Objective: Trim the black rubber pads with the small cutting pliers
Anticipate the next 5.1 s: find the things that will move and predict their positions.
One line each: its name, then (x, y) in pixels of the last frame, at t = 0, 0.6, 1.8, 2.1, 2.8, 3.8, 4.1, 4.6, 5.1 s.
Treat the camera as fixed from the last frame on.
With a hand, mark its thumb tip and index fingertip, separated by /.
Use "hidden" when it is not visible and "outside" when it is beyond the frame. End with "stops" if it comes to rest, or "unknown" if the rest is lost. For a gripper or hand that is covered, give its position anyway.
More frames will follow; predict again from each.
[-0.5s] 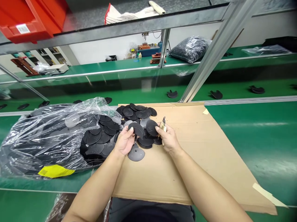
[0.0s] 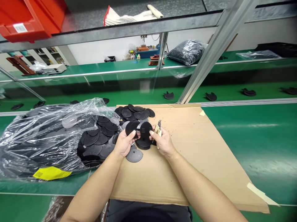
small cutting pliers: (158, 129) (154, 133) (152, 138) (152, 140) (152, 142) (151, 142) (149, 143) (149, 141) (150, 140)
black finned crescent rubber pad: (132, 128) (134, 132) (138, 134) (139, 134) (140, 135) (140, 137) (138, 137) stops
flat black oval pad: (146, 130) (143, 133) (141, 132) (142, 133) (142, 134) (142, 136) stops
left hand: (137, 131)/(135, 128) (141, 135)/(139, 130) (139, 133)/(138, 127) (140, 134)/(141, 129) (141, 135)/(141, 129) (140, 135)/(142, 132) (137, 135)/(142, 133) (137, 132)/(143, 139) (137, 131)/(145, 139)
right hand: (150, 131)/(152, 129) (146, 134)/(148, 134) (145, 139)/(144, 134) (146, 138)/(144, 136) (146, 140)/(143, 138) (145, 139)/(142, 137) (143, 141)/(140, 139) stops

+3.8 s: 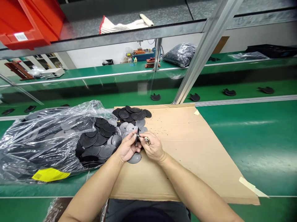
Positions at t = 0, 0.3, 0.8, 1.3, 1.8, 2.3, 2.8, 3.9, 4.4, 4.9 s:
left hand: (137, 135)/(139, 132) (134, 134)/(139, 133) (134, 131)/(139, 138) (134, 131)/(141, 138) (135, 133)/(144, 144) (132, 131)/(145, 144) (131, 130)/(146, 141) (137, 138)/(137, 125) (137, 136)/(134, 124) (132, 132)/(140, 131)

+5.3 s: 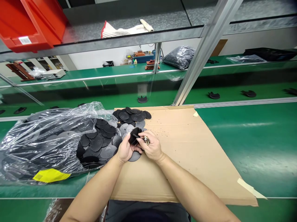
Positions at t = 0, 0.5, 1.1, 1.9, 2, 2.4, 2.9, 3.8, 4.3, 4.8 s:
left hand: (131, 132)/(142, 136) (132, 132)/(143, 135) (132, 132)/(141, 133) (137, 137)/(136, 127) (137, 138)/(136, 127) (138, 138)/(127, 130) (137, 137)/(126, 125) (139, 137)/(134, 129) (131, 139)/(133, 136) (131, 140)/(136, 138)
right hand: (139, 139)/(138, 135) (140, 137)/(139, 135) (140, 138)/(139, 135) (140, 137)/(139, 133) (140, 137)/(139, 133) (140, 138)/(139, 134) (142, 137)/(139, 136) (143, 137)/(141, 134) (144, 136)/(142, 129) (145, 136)/(142, 128)

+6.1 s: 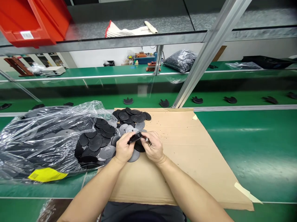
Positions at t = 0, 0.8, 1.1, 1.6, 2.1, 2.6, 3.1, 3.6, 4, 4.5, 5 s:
small cutting pliers: (148, 141) (144, 145) (144, 145) (144, 145) (145, 144) (145, 143) (154, 134) (176, 134) (166, 129) (163, 125) (163, 126)
black finned crescent rubber pad: (135, 138) (132, 138) (132, 138) (132, 138) (132, 138) (132, 138) (139, 131) (182, 128) (183, 131) stops
flat black oval pad: (137, 136) (134, 135) (134, 135) (134, 135) (134, 135) (135, 134) (143, 127) (180, 122) (183, 122) stops
black finned crescent rubber pad: (128, 102) (128, 102) (128, 102) (128, 102) (128, 102) (128, 102) (128, 102) (122, 99) (123, 100) (123, 98) (128, 93)
left hand: (133, 139)/(136, 133) (131, 138)/(132, 133) (131, 138)/(131, 134) (131, 138)/(132, 134) (131, 138)/(129, 132) (129, 138)/(129, 132) (131, 136)/(128, 125) (124, 104)/(119, 100) (122, 103)/(115, 101) (122, 102)/(118, 100) (125, 95)/(121, 92)
right hand: (143, 139)/(140, 133) (141, 142)/(136, 138) (141, 142)/(136, 138) (142, 142)/(136, 138) (142, 141)/(137, 138) (142, 140)/(137, 137) (149, 132)/(149, 131) (180, 122)/(182, 126) (159, 126)/(169, 122) (160, 126)/(163, 120) (160, 127)/(162, 120)

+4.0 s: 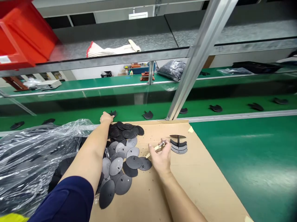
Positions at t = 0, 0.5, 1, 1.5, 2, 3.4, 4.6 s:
small cutting pliers: (158, 147) (154, 142) (154, 143) (137, 161) (129, 161) (134, 157) (126, 168)
black finned crescent rubber pad: (113, 114) (113, 113) (114, 110) (98, 181) (94, 173) (95, 172) (106, 182)
left hand: (114, 116)/(107, 114) (114, 115)/(110, 113) (114, 109)/(111, 106) (111, 151)/(112, 147) (114, 156)/(114, 147) (112, 156)/(110, 153) (116, 156)/(119, 152)
right hand: (150, 144)/(161, 139) (151, 144)/(155, 136) (151, 144)/(154, 136) (131, 163)/(130, 151) (127, 165)/(126, 154) (132, 160)/(131, 151) (125, 172)/(123, 163)

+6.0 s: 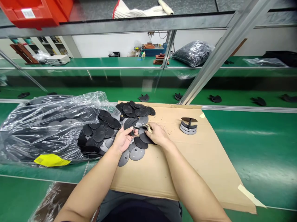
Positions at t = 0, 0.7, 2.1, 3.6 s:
small cutting pliers: (148, 128) (153, 128) (150, 134) (143, 142)
black finned crescent rubber pad: (130, 124) (130, 125) (133, 132) (134, 133)
flat black oval pad: (145, 137) (148, 127) (142, 132) (137, 129)
left hand: (134, 128)/(131, 127) (132, 126)/(131, 126) (140, 133)/(138, 130) (137, 130)/(142, 135)
right hand: (147, 131)/(145, 126) (150, 129)/(149, 126) (142, 133)/(142, 129) (137, 143)/(135, 131)

